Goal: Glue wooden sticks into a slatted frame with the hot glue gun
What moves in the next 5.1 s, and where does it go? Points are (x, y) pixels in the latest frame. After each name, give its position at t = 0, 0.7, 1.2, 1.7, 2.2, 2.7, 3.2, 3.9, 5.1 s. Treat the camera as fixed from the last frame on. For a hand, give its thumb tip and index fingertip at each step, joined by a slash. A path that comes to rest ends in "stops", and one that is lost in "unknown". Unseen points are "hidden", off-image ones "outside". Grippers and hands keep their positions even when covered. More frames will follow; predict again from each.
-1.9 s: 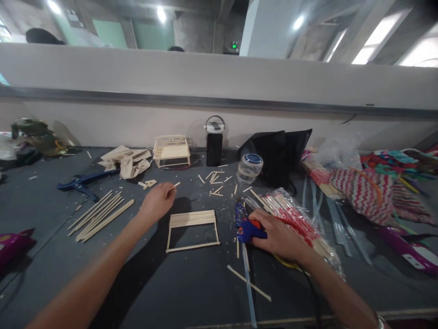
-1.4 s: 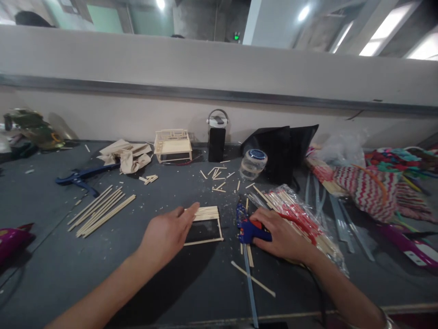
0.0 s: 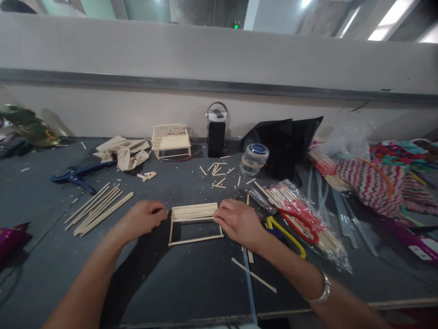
left hand: (170, 212)/(163, 222) (178, 220)/(168, 228) (178, 219)/(166, 227) (177, 220)/(168, 227) (176, 220)/(168, 227) (169, 218)/(164, 225) (173, 220)/(167, 227) (185, 216)/(188, 207) (176, 205)/(176, 202)
right hand: (215, 217)/(217, 220) (212, 217)/(215, 221) (224, 211)/(224, 213) (220, 214)/(223, 217) (220, 214)/(223, 218) (221, 214)/(225, 219) (221, 214)/(224, 219) stops

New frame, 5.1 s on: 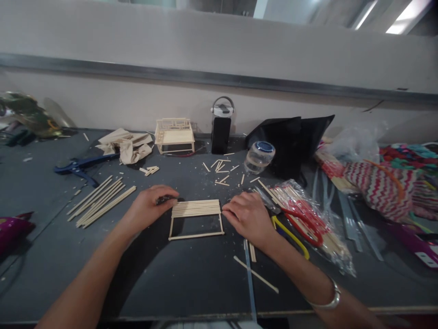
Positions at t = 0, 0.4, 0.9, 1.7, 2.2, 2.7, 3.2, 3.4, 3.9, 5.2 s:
slatted wooden stick frame: (196, 218) (196, 218) (196, 218) (196, 219) (196, 222) (188, 211) (184, 212) (188, 214) (193, 222) (195, 227)
single wooden stick: (197, 215) (196, 215) (196, 214) (197, 214) (204, 216) (194, 200) (180, 211) (185, 212) (191, 219) (192, 221)
left hand: (178, 200)/(179, 198) (174, 208)/(174, 207) (177, 213)/(175, 209) (184, 212)/(184, 201) (200, 216)/(210, 193) (192, 204)/(198, 179) (193, 204)/(196, 182) (196, 207)/(199, 184) (202, 216)/(208, 194) (204, 216)/(210, 208)
right hand: (224, 210)/(225, 214) (220, 212)/(222, 214) (221, 211)/(223, 214) (236, 198)/(234, 203) (251, 186)/(247, 190) (247, 187)/(243, 190) (242, 190)/(239, 193) (227, 196)/(224, 195) (218, 203)/(216, 207) (210, 217)/(215, 220)

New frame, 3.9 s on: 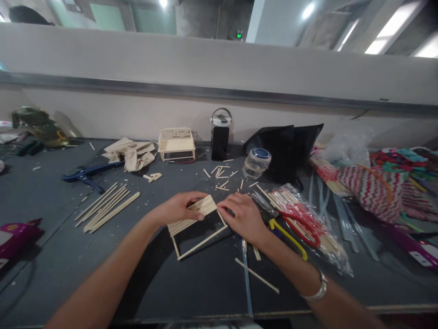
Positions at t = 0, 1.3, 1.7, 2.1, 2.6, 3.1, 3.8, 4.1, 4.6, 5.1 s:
slatted wooden stick frame: (196, 225) (198, 230) (197, 230) (196, 230) (201, 232) stops
single wooden stick: (194, 222) (195, 225) (194, 225) (190, 239) (221, 227) (226, 237) (261, 254) (272, 275) (276, 279) (272, 277)
scissors with red and yellow handles: (286, 227) (286, 227) (286, 227) (286, 227) (286, 227) (287, 229) (348, 292) (322, 306) (329, 313) (325, 313)
left hand: (205, 218)/(210, 198) (206, 219)/(212, 211) (205, 218)/(212, 211) (207, 220)/(212, 212) (229, 229)/(234, 219) (228, 239)/(232, 242) (263, 259)/(276, 254) (275, 279)/(297, 276) (274, 284)/(299, 291) (266, 280)/(294, 286)
right hand: (219, 206)/(218, 210) (212, 221)/(217, 224) (212, 222)/(216, 226) (218, 250)/(211, 246) (239, 230)/(234, 230) (283, 229)/(281, 211) (310, 264)/(315, 239) (287, 308)/(300, 278) outside/(299, 279) outside/(290, 272)

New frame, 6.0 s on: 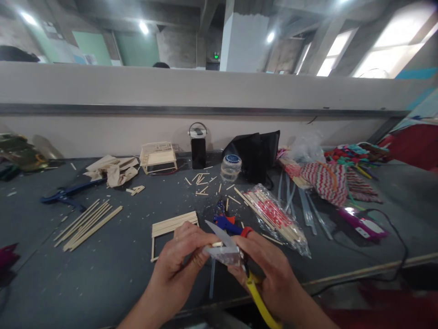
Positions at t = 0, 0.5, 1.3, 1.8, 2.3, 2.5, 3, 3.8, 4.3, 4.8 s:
blue hot glue gun: (225, 224) (225, 224) (225, 224) (225, 224) (225, 224) (225, 224) (221, 223) (237, 211) (226, 224) (223, 225)
slatted wooden stick frame: (172, 231) (172, 231) (172, 231) (172, 231) (172, 231) (172, 231) (172, 231) (179, 231) stops
single wooden stick: (211, 245) (212, 249) (203, 242) (205, 247) (201, 250) (148, 228) (143, 224) (165, 219) (172, 220) (172, 220)
scissors with red and yellow handles: (244, 261) (243, 265) (272, 252) (240, 262) (254, 237) (264, 224) (266, 229) stops
left hand: (210, 250)/(223, 251) (210, 253)/(223, 253) (201, 243)/(211, 244) (206, 252)/(215, 250) (198, 251)/(211, 252) (167, 223)/(175, 218) (159, 220)/(166, 214) (185, 226)/(184, 216) (190, 225)/(190, 217) (190, 222)/(191, 218)
right hand: (234, 264)/(229, 244) (233, 268)/(229, 247) (257, 240)/(258, 225) (244, 260)/(231, 242) (251, 237)/(247, 221) (266, 222)/(262, 208) (234, 230)/(228, 208) (229, 217)/(230, 206) (220, 230)/(224, 236) (216, 230)/(223, 239)

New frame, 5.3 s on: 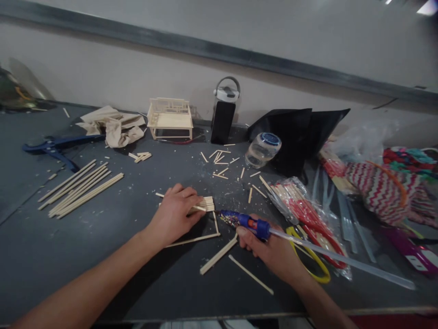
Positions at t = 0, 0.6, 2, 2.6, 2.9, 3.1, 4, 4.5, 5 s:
blue hot glue gun: (248, 224) (247, 224) (247, 224) (247, 224) (247, 225) (250, 225) (194, 237) (179, 234) (181, 233)
single wooden stick: (181, 202) (181, 202) (181, 202) (181, 202) (181, 202) (181, 201) (146, 185) (142, 185) (142, 186)
left hand: (202, 211)/(204, 203) (202, 211)/(204, 204) (202, 211)/(203, 204) (203, 211)/(204, 204) (202, 212)/(203, 204) (202, 211)/(203, 203) (164, 190)/(164, 191) (160, 189)/(160, 193) (161, 188)/(160, 193)
right hand: (237, 228)/(244, 240) (236, 226)/(244, 241) (236, 227)/(246, 241) (236, 227)/(245, 241) (236, 228)/(246, 242) (239, 228)/(249, 242) (188, 244)/(199, 250) (175, 240)/(183, 246) (175, 238)/(180, 242)

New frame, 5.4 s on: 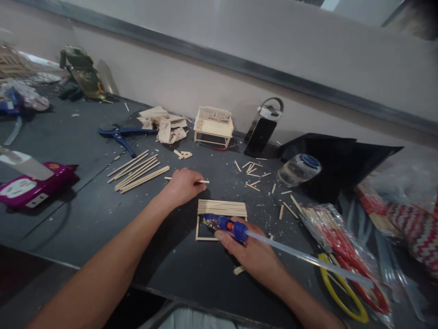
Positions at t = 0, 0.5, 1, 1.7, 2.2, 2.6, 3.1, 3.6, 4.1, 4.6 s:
blue hot glue gun: (227, 228) (228, 227) (304, 248) (297, 248) stops
single wooden stick: (187, 180) (187, 179) (190, 160) (205, 249) (177, 242) (191, 248) stops
left hand: (203, 186)/(201, 190) (203, 185)/(202, 187) (193, 167)/(198, 168) (207, 252)/(218, 234) (190, 241)/(193, 240) (195, 245)/(205, 238) stops
right hand: (219, 231)/(220, 236) (221, 230)/(223, 237) (297, 250)/(302, 232) (299, 265)/(292, 248) (231, 225)/(227, 225) (213, 216)/(214, 221) (213, 215)/(214, 220) stops

